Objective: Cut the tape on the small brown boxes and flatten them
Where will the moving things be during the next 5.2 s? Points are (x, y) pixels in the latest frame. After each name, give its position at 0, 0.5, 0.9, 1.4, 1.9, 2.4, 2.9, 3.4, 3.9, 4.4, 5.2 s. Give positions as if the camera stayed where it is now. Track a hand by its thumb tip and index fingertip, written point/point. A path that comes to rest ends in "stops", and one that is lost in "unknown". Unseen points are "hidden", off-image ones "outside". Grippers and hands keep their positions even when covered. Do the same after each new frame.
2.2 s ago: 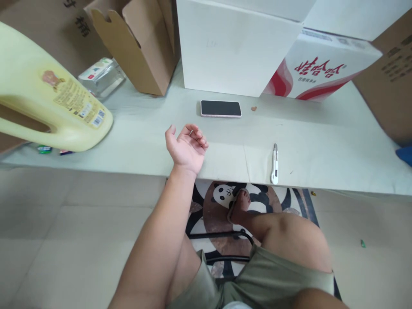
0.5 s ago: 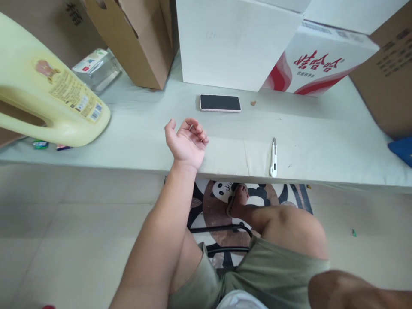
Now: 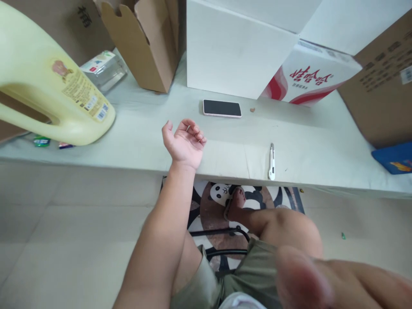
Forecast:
small brown cardboard box: (142, 45) (142, 45) (141, 47) (158, 56) (232, 156) (240, 144) (245, 147) (243, 144) (243, 150) (246, 150) (240, 148)
left hand: (166, 116)/(189, 125) (126, 125)/(141, 126) (114, 125)/(120, 124) (118, 124)/(128, 125) (162, 119)/(183, 115) (207, 118)/(212, 127) (221, 120)/(221, 134) (220, 123)/(227, 136) (241, 124)/(220, 123) (240, 128)/(236, 120) (223, 134)/(225, 126)

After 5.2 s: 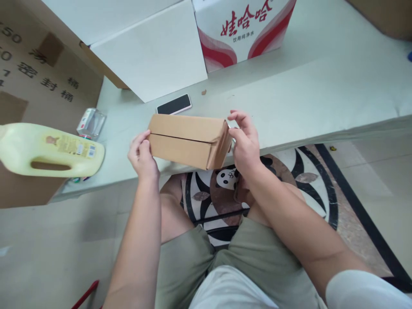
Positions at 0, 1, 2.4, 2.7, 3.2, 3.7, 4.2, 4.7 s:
small brown cardboard box: (189, 140) (190, 128) (195, 138) (195, 138) (205, 141) (216, 145) (214, 146) (212, 145)
white utility knife: (126, 168) (126, 168) (126, 168) (229, 130) (228, 119) (238, 113) (228, 122) (227, 131)
right hand: (226, 131)/(223, 122) (214, 140)/(205, 122) (210, 138)/(204, 126) (231, 140)/(228, 131) (230, 116)/(221, 108) (212, 92)/(208, 107) (207, 113)/(201, 120) (209, 124)/(205, 133)

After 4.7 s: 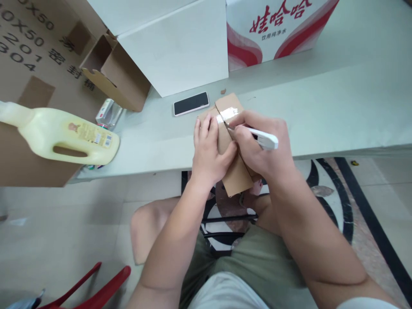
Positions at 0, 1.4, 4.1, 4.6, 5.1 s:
small brown cardboard box: (232, 148) (203, 143) (200, 128) (210, 117) (373, 83)
white utility knife: (254, 136) (251, 125) hidden hidden (258, 136)
left hand: (236, 142)/(218, 115) (177, 155)/(176, 156) (157, 123)/(162, 119) (157, 119)/(170, 114) (161, 122)/(175, 124)
right hand: (237, 126)/(231, 135) (248, 135)/(244, 140) (264, 111)/(261, 118) (243, 117)/(245, 120) (335, 112)/(346, 123)

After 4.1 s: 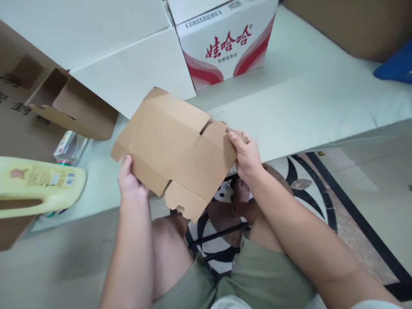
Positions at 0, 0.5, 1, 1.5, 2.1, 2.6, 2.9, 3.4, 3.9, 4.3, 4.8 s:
small brown cardboard box: (175, 150) (184, 138) (309, 95) (288, 65) (271, 41) stops
small brown cardboard box: (74, 106) (74, 106) (74, 106) (74, 106) (74, 106) (74, 106) (74, 106) (83, 115) (142, 185) (154, 174) (150, 170)
left hand: (125, 156)/(130, 150) (126, 150)/(140, 143) (129, 154)/(146, 154) (137, 146)/(152, 147) (117, 155)/(134, 157) (78, 181)/(89, 180) (77, 180)/(83, 180) (78, 186)/(81, 184) (48, 190)/(74, 177) (47, 194)/(76, 176) (61, 183)/(89, 186)
right hand: (227, 131)/(229, 134) (210, 138)/(216, 138) (286, 123)/(297, 131) unknown

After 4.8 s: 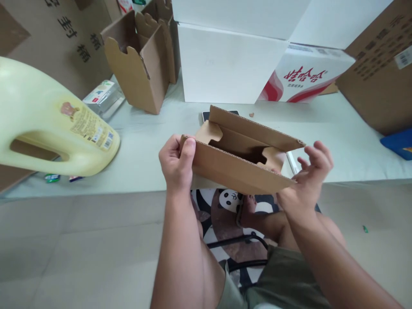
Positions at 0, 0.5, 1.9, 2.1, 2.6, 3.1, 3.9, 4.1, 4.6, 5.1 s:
small brown cardboard box: (241, 154) (239, 159) (269, 150) (269, 153) (252, 155) (253, 154) (249, 152) (250, 152) (243, 150) (234, 147)
white utility knife: (292, 163) (292, 163) (292, 163) (292, 163) (292, 163) (292, 162) (314, 194) (338, 207) (289, 163) (284, 159)
left hand: (192, 135)/(191, 150) (201, 139)/(211, 133) (240, 150)/(238, 164) (241, 161)/(239, 173) (246, 148)/(250, 140) (242, 147)/(248, 139) (236, 145)/(245, 139) (237, 145)/(245, 139) (228, 140)/(235, 135) unknown
right hand: (269, 171)/(299, 146) (281, 180)/(267, 164) (303, 185)/(299, 156) (291, 182)/(290, 158) (287, 180)/(276, 165) (291, 172)/(285, 166) (312, 202)/(306, 192) (352, 211)/(337, 207) (284, 176)/(287, 161) (264, 185)/(259, 171)

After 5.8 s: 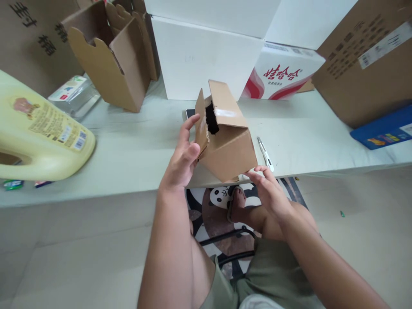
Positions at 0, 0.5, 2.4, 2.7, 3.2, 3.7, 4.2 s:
small brown cardboard box: (224, 133) (215, 134) (249, 179) (255, 164) outside (359, 36) (359, 36)
left hand: (201, 146)/(201, 117) (189, 139)/(181, 135) (200, 142)/(203, 142) (201, 138)/(209, 140) (208, 128)/(223, 122) (200, 122)/(213, 122) (177, 132)/(190, 129)
right hand: (257, 176)/(255, 173) (238, 178)/(239, 165) unknown

